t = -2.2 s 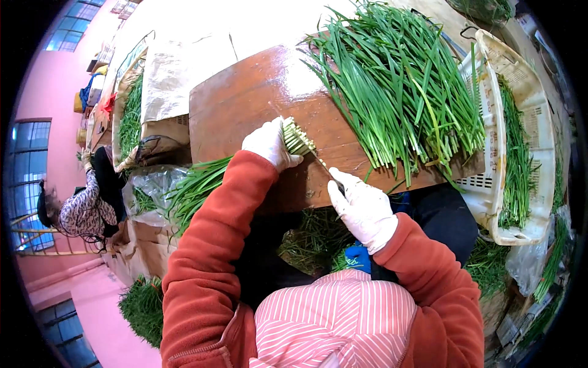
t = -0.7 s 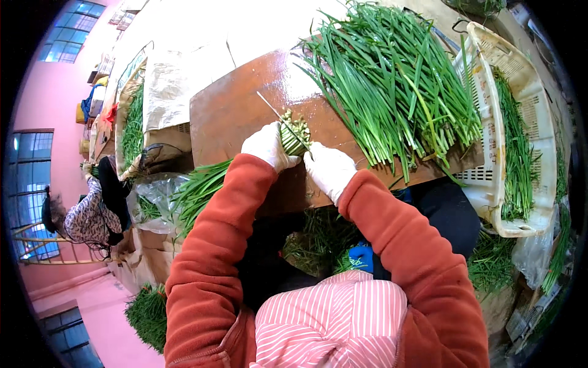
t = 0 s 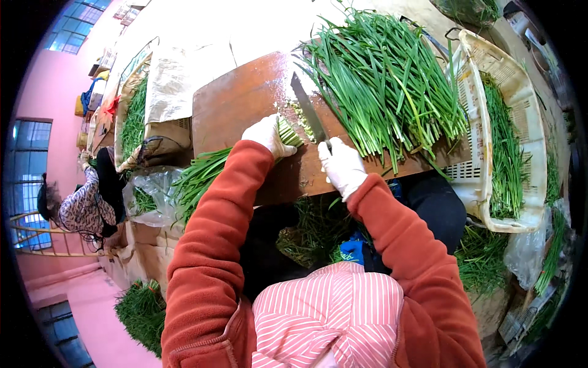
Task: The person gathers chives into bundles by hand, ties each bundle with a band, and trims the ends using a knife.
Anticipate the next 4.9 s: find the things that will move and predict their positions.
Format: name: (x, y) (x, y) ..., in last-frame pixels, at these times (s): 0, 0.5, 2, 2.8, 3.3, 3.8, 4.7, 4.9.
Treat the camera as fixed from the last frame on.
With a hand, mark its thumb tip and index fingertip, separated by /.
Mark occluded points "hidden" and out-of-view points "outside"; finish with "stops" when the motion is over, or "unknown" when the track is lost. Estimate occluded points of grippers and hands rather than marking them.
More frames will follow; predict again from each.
chive bundle with red band: (222, 161) (244, 140) (244, 149) (238, 151) (221, 165) (246, 161) (225, 199) (252, 279)
cleaver with black handle: (311, 115) (319, 110) (342, 144) (293, 126) (320, 116) (476, 215) hidden hidden
left hand: (294, 150)/(281, 123) (266, 127)/(252, 105) (258, 126)/(230, 94) (273, 147)/(252, 107) (276, 147)/(253, 106) (265, 152)/(224, 107) (245, 207)/(193, 132) (277, 298)/(200, 200)
right hand: (322, 144)/(325, 152) (333, 131)/(342, 135) (357, 178)/(358, 180) (309, 148)/(318, 151) (323, 139)/(327, 148) (463, 251)/(462, 253) (463, 217)/(473, 194) (391, 291)/(436, 174)

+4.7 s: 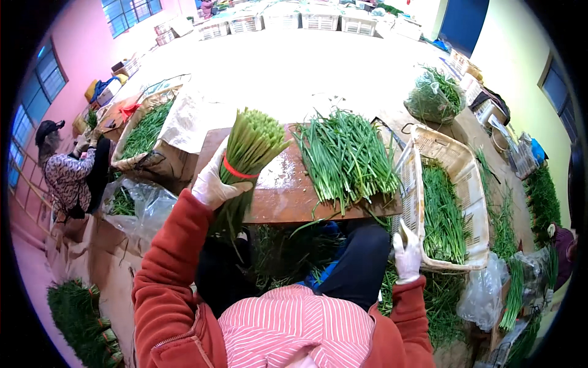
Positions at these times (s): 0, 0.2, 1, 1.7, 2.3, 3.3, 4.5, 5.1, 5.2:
chive bundle with red band: (239, 182) (252, 212) (251, 256) (248, 259) (229, 238) (211, 192) (276, 210) (458, 257) (462, 290)
left hand: (251, 188)/(236, 140) (265, 226)/(247, 157) (275, 284)/(255, 199) (269, 276)/(271, 227) (200, 260)/(247, 255) (200, 199)/(230, 177) (247, 193)/(274, 192) (435, 246)/(437, 214) (448, 253)/(452, 218)
right hand: (394, 239)/(401, 225) (334, 227)/(353, 170) (249, 276)/(255, 202) (246, 278)/(235, 206) (246, 182)/(265, 118) (240, 248)/(251, 187) (291, 242)/(295, 225) (431, 271)/(441, 251) (446, 293)/(450, 280)

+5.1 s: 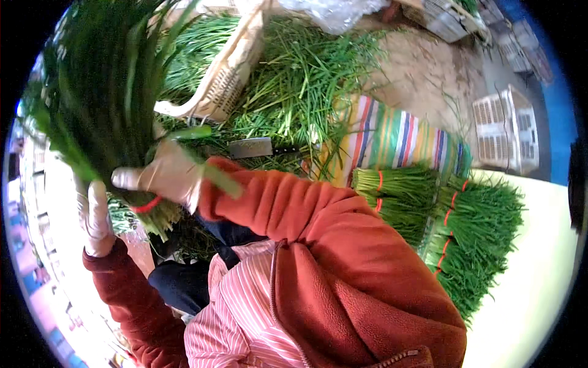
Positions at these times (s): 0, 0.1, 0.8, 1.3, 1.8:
chive bundle with red band: (115, 120) (180, 86) (401, 202) (392, 186) hidden
left hand: (90, 188)/(83, 156) (92, 166)/(85, 128) (115, 180)/(123, 166) (114, 223)/(120, 214) (125, 283)/(132, 276)
right hand: (120, 184)/(120, 141) (177, 123)/(176, 101) (411, 197)/(404, 208) (380, 184)/(389, 188) (144, 189)/(142, 180)

